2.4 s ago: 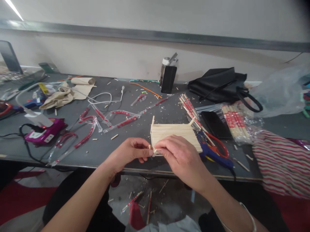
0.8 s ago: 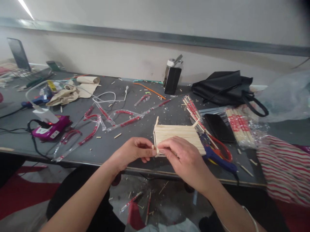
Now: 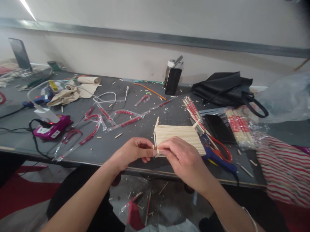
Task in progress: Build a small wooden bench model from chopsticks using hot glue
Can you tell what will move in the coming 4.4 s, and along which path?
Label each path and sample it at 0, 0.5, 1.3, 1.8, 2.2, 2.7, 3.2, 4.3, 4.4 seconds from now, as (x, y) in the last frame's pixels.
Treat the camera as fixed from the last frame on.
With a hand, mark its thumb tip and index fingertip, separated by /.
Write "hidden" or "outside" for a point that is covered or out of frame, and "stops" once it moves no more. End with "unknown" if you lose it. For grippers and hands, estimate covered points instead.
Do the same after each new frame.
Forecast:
short chopstick piece: (154, 147) (154, 147) (153, 147) (153, 147) (144, 138) (199, 192) (231, 152) (213, 150) (213, 150)
left hand: (160, 153)/(156, 153) (160, 154)/(156, 153) (159, 154)/(155, 153) (159, 154)/(155, 153) (149, 145)/(146, 147) (209, 210)/(195, 204) (209, 172)/(206, 170) (205, 169)/(202, 156) (205, 170)/(202, 155)
right hand: (163, 148)/(158, 153) (163, 148)/(158, 153) (167, 150)/(163, 146) (162, 151)/(159, 149) (179, 148)/(175, 145) (205, 197)/(195, 183) (232, 153)/(230, 153) (217, 150)/(215, 150) (217, 150)/(214, 151)

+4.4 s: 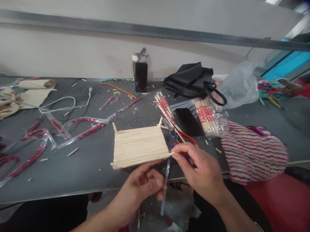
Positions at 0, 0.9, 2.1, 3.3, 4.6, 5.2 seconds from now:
right hand: (176, 153)/(174, 155) (176, 154)/(173, 156) (193, 146)/(189, 143) (174, 154)/(171, 154) (171, 155)/(170, 155) (173, 156)/(168, 150)

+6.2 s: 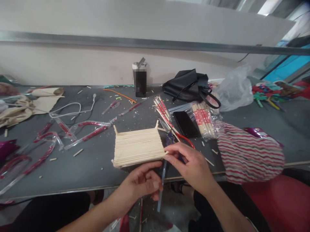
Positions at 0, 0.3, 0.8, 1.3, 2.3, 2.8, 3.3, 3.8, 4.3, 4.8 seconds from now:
wooden chopstick bench model: (139, 148) (139, 148) (134, 146) (129, 142) stops
short chopstick piece: (113, 162) (113, 162) (108, 161) (104, 155) (104, 156) (104, 157) (104, 157) (105, 156) stops
short chopstick piece: (166, 153) (166, 153) (160, 155) (155, 148) stops
blue hot glue gun: (170, 141) (170, 141) (170, 141) (175, 155) (171, 152) stops
left hand: (161, 184)/(163, 166) (145, 214)/(150, 221) (114, 171)/(112, 172) (108, 164)/(108, 159) (106, 159)/(107, 154) (105, 160)/(106, 158) (105, 160)/(105, 158) (106, 160)/(105, 158) (106, 162)/(105, 153) (104, 163)/(104, 153)
right hand: (166, 155)/(165, 152) (171, 156)/(168, 150) (160, 156)/(160, 159) (158, 150)/(157, 148) (154, 150)/(153, 148) (154, 149)/(153, 149) (154, 148)/(154, 150) (154, 148)/(153, 149) (153, 149)/(155, 144) (154, 150)/(155, 145)

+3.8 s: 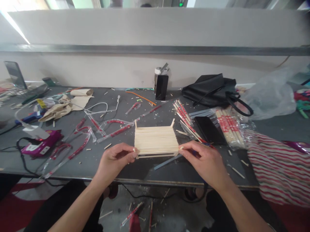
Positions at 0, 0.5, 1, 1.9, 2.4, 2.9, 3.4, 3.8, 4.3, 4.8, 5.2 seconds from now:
wooden chopstick bench model: (156, 140) (156, 141) (156, 141) (155, 142) (155, 142) (155, 142) (155, 142) (155, 142) (149, 140) (146, 132) (145, 134)
short chopstick piece: (135, 151) (135, 151) (135, 152) (135, 152) (135, 152) (135, 152) (135, 152) (135, 152) (127, 147) (123, 134) (121, 132)
short chopstick piece: (181, 149) (181, 149) (181, 149) (180, 150) (180, 150) (180, 150) (180, 150) (180, 150) (172, 151) (163, 146) (159, 151)
left hand: (137, 154)/(135, 153) (137, 156)/(136, 148) (136, 157)/(135, 148) (127, 151)/(129, 145) (107, 134)/(104, 149) (99, 143)/(101, 153) (104, 199)/(106, 183) (130, 164)/(129, 152) (132, 152)/(134, 151) (128, 140)/(129, 140) (124, 140)/(125, 136)
right hand: (180, 149)/(180, 151) (181, 150)/(181, 145) (181, 151)/(181, 147) (188, 149)/(184, 145) (210, 134)/(206, 132) (228, 152)/(218, 149) (230, 220)/(218, 202) (193, 174)/(191, 152) (178, 167)/(175, 148) (171, 162)/(170, 144) (171, 161)/(168, 149)

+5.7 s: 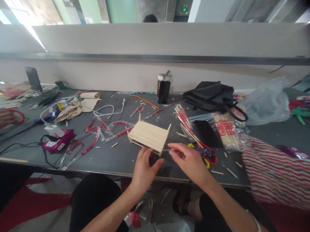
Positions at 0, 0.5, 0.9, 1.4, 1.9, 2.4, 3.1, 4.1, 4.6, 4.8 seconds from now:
wooden chopstick bench model: (149, 135) (144, 131) (142, 133) (140, 136) (139, 136) (139, 136) (140, 134) (140, 134) (142, 134) (146, 135)
short chopstick piece: (128, 133) (124, 126) (123, 125) (121, 125) (120, 124) (121, 125) (121, 123) (123, 123) (126, 122) (131, 120)
short chopstick piece: (160, 152) (150, 146) (146, 147) (140, 152) (139, 151) (140, 150) (140, 150) (139, 149) stops
left hand: (162, 159)/(159, 151) (151, 149)/(152, 151) (146, 150)/(146, 152) (141, 155)/(142, 156) (139, 155)/(139, 147) (140, 154)/(142, 151) stops
right hand: (172, 150)/(167, 147) (176, 152)/(173, 150) (176, 152)/(174, 144) (175, 149)/(172, 146) (165, 148)/(162, 147) (165, 149)/(162, 149) (158, 137)/(156, 137) (159, 137)/(157, 141) (160, 138)/(158, 142) (162, 143)/(160, 146)

